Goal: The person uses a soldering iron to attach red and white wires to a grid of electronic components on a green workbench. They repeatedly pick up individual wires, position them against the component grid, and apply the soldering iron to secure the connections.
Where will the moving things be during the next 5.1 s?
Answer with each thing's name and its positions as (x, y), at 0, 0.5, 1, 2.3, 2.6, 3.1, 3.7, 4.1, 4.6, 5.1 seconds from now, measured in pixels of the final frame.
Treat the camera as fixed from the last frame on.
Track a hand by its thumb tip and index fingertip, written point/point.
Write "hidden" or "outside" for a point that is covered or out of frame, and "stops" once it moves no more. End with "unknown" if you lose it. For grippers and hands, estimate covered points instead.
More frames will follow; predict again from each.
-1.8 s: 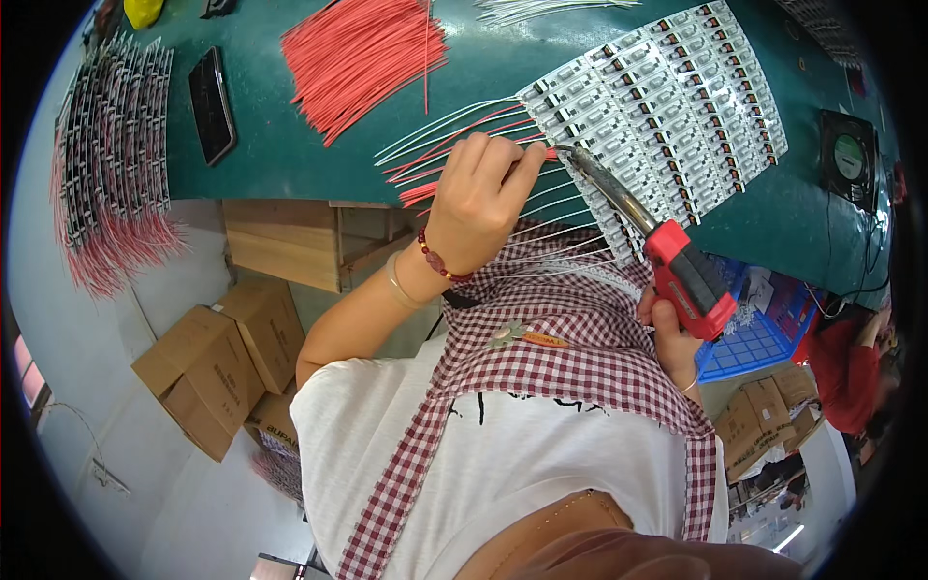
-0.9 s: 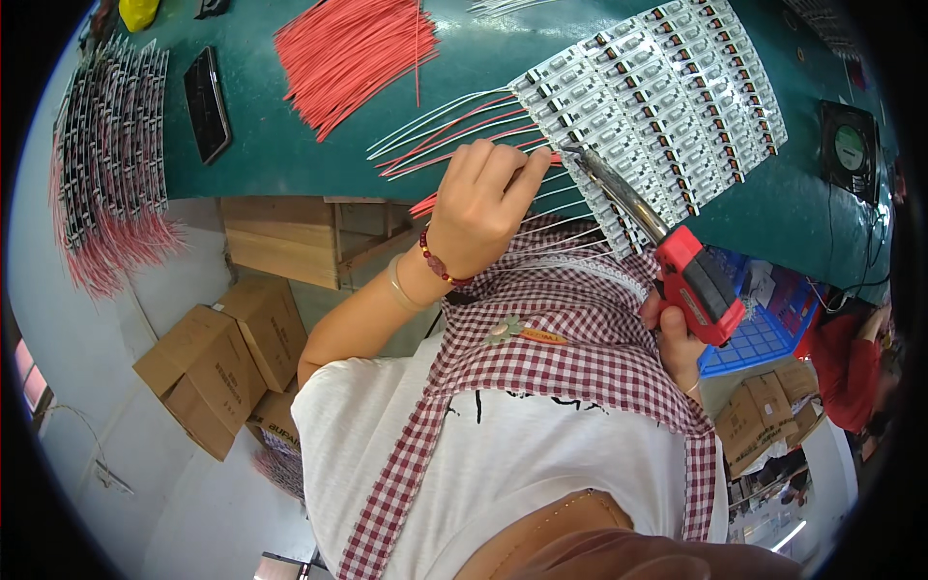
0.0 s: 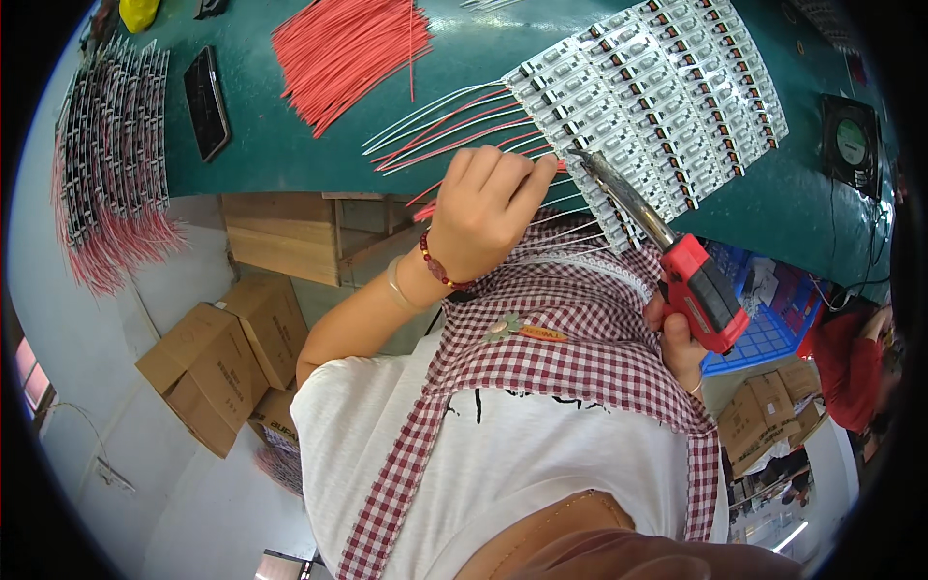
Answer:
red and black soldering gun: (684, 261) (677, 265) (677, 268) (685, 265) (681, 270) (680, 276) (684, 282) (675, 280) (675, 281) (688, 281)
small bunch of red wires: (428, 210) (429, 214) (428, 215) (427, 209) (432, 216) (437, 220) (443, 233) (446, 233) (445, 237) (435, 238)
left hand: (525, 184)/(548, 157) (527, 183)/(548, 160) (528, 181)/(548, 159) (528, 181)/(548, 161) (530, 188)/(553, 169) (538, 192)/(558, 173) (542, 207)/(565, 187) (546, 203)/(565, 184) (545, 202)/(566, 185) (527, 192)/(548, 179)
right hand: (662, 320)/(653, 301) (650, 316)/(649, 297) (645, 311)/(649, 299) (658, 323)/(655, 301) (653, 324)/(651, 300) (650, 322)/(651, 306) (655, 334)/(653, 312) (650, 330)/(649, 314) (649, 326)/(650, 312) (667, 338)/(660, 310)

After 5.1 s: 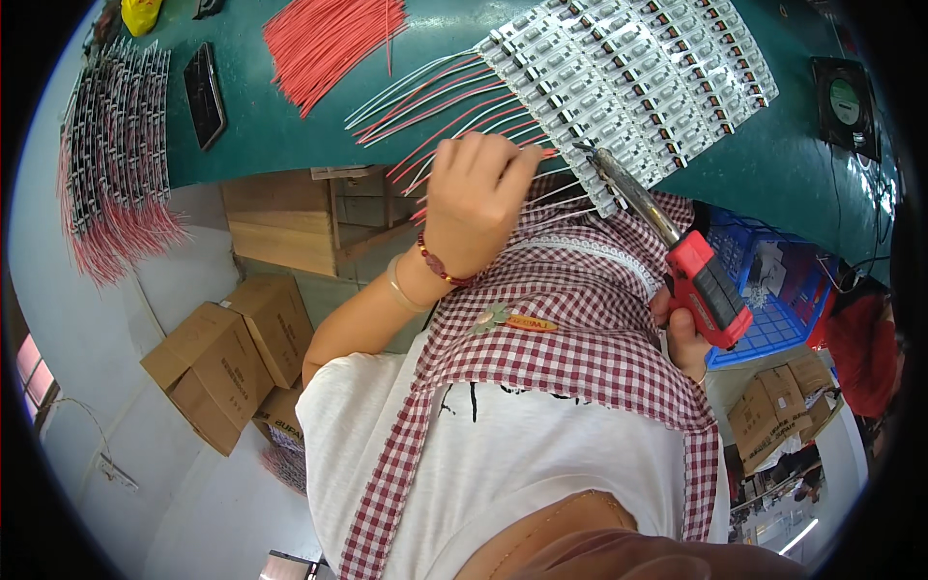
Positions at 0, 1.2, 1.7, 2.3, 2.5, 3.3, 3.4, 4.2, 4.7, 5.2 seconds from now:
red and black soldering gun: (689, 258) (678, 259) (677, 264) (687, 271) (685, 270) (686, 273) (688, 273) (684, 284) (694, 294) (688, 298)
small bunch of red wires: (420, 213) (435, 211) (436, 214) (445, 230) (447, 232) (568, 169) (570, 168) (579, 183) (579, 183) hidden
left hand: (513, 166)/(533, 151) (532, 168)/(551, 154) (534, 170)/(550, 155) (541, 182)/(558, 168) (544, 185)/(562, 172) (545, 185)/(562, 170) (546, 184)/(562, 171) (550, 195)/(571, 181) (553, 192)/(569, 181) (563, 194)/(567, 189)
right hand: (668, 319)/(661, 290) (647, 315)/(659, 278) (651, 314)/(653, 293) (659, 322)/(655, 305) (656, 322)/(655, 303) (658, 323)/(656, 308) (661, 325)/(656, 313) (656, 331)/(653, 322) (664, 340)/(660, 321) (661, 342)/(657, 330)

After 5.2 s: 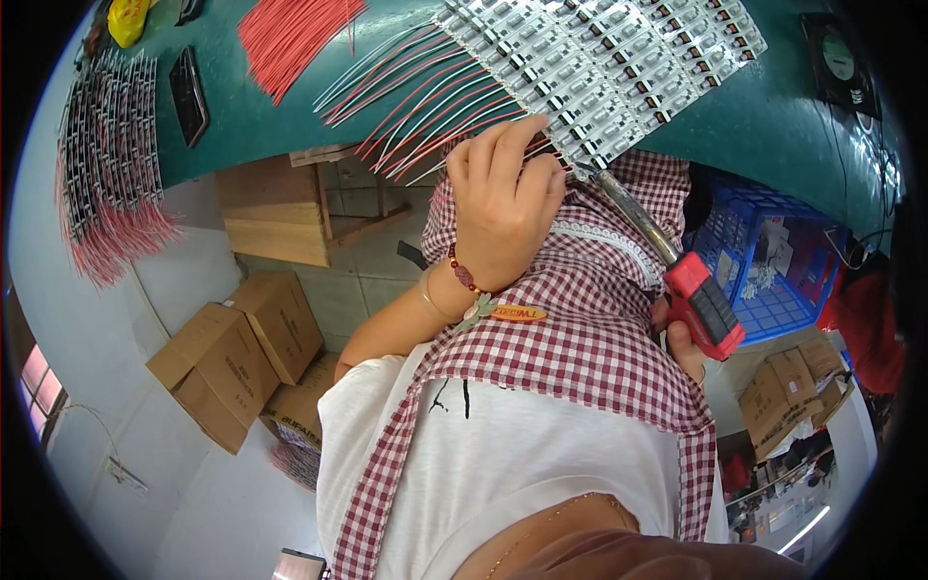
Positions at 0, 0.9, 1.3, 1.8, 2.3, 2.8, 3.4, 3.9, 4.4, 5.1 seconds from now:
red and black soldering gun: (689, 277) (698, 261) (678, 209) (684, 242) (671, 232) (666, 234) (701, 225) (727, 202) (742, 213) (680, 254)
single red wire: (351, 26) (351, 26) (351, 26) (351, 26) (351, 26) (351, 26) (351, 26) hidden hidden (438, 184)
left hand: (547, 171)/(549, 164) (511, 146)/(510, 127) (492, 110)/(487, 107) (519, 137)/(516, 128) (513, 120)/(508, 119) (520, 119)/(517, 115) (517, 119)/(515, 116) outside outside (543, 161)/(541, 156)
right hand: (662, 324)/(658, 312) (669, 320)/(661, 274) (654, 278)/(653, 221) (660, 301)/(647, 282) (637, 282)/(640, 268) (638, 282)/(642, 267) (675, 286)/(666, 244) (707, 264)/(699, 211) (721, 276)/(705, 219) (669, 302)/(652, 286)

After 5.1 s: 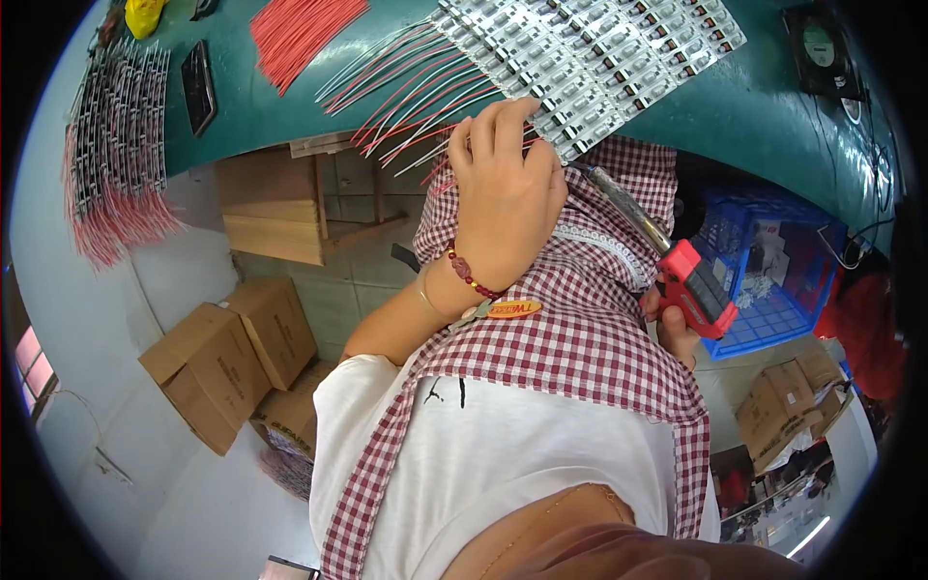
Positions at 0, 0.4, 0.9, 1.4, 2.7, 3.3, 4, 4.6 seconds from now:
red and black soldering gun: (679, 264) (670, 261) (675, 265) (665, 261) (877, 249) (893, 226) (897, 270) (895, 236)
white circuit board panel: (587, 43) (587, 43) (587, 43) (587, 43) (600, 25) (542, 35) (542, 52) (542, 52)
right hand: (667, 311)/(650, 297) (654, 307)/(646, 296) (651, 305)/(647, 292) (644, 300)/(643, 293) (858, 275)/(852, 232) (880, 232)/(869, 206) (882, 295)/(874, 245) (880, 270)/(866, 214)

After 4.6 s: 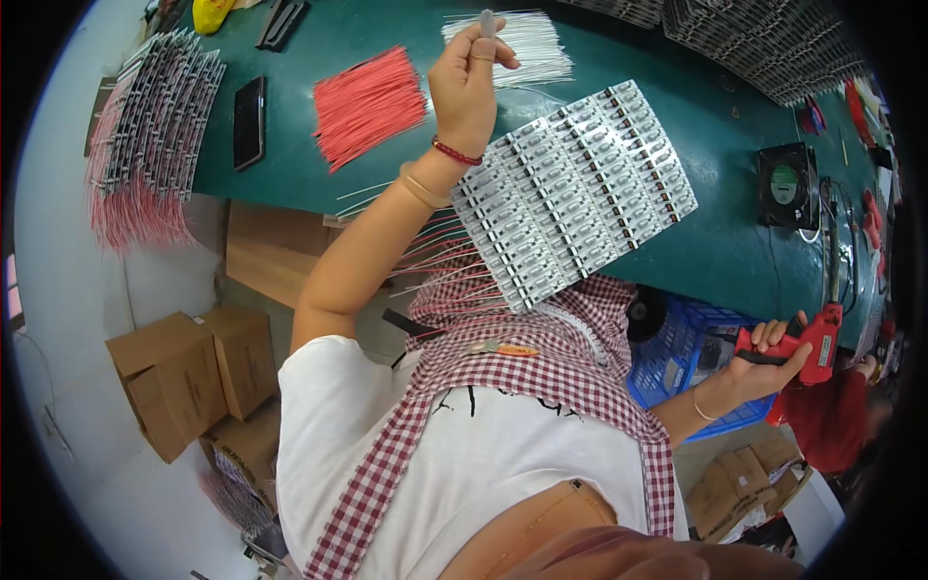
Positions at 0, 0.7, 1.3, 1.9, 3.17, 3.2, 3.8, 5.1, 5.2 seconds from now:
red and black soldering gun: (826, 322) (801, 290) (609, 211) (611, 232) (625, 250) (624, 252) (620, 266) (625, 280) (633, 279)
small bunch of white wires: (487, 26) (477, 95) (406, 187) (406, 189) (416, 196) (419, 198) (425, 206) (432, 220) (431, 220)
left hand: (489, 35)/(502, 28) (459, 108)/(467, 100) (475, 177)/(495, 156) (477, 178)/(493, 156) (494, 194)/(510, 170) (494, 196)/(511, 173) (501, 199)/(515, 177) (508, 209)/(524, 186) (507, 209)/(522, 187)
right hand: (811, 349)/(801, 309) (788, 348)/(764, 290) (605, 258)/(602, 245) (591, 282)/(598, 265) (605, 298)/(609, 273) (606, 299)/(609, 274) (602, 311)/(606, 291) (603, 328)/(603, 309) (608, 329)/(606, 310)

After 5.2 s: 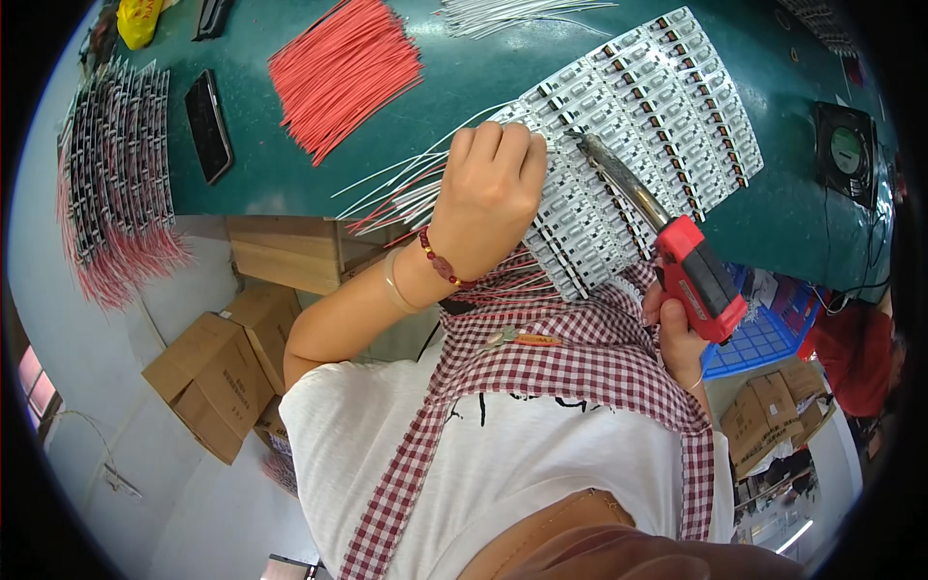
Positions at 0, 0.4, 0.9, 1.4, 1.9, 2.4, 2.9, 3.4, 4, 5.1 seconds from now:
red and black soldering gun: (680, 242) (666, 238) (671, 238) (674, 249) (674, 254) (659, 243) (690, 259) (670, 255) (683, 269) (682, 277)
small bunch of white wires: (426, 199) (425, 196) (425, 197) (434, 204) (435, 209) (438, 205) (434, 201) (446, 224) (451, 233) (463, 238)
left hand: (523, 169)/(540, 139) (523, 168)/(539, 139) (522, 170)/(539, 144) (530, 184)/(550, 155) (534, 182)/(550, 154) (532, 179)/(547, 152) (533, 177)/(548, 153) (544, 194)/(562, 164) (549, 202)/(570, 178) (554, 212)/(575, 188)
right hand: (652, 303)/(649, 277) (647, 300)/(651, 263) (647, 298)/(652, 262) (652, 307)/(655, 271) (643, 308)/(646, 289) (635, 297)/(639, 283) (661, 317)/(655, 289) (646, 311)/(653, 278) (662, 322)/(654, 303) (657, 329)/(651, 313)

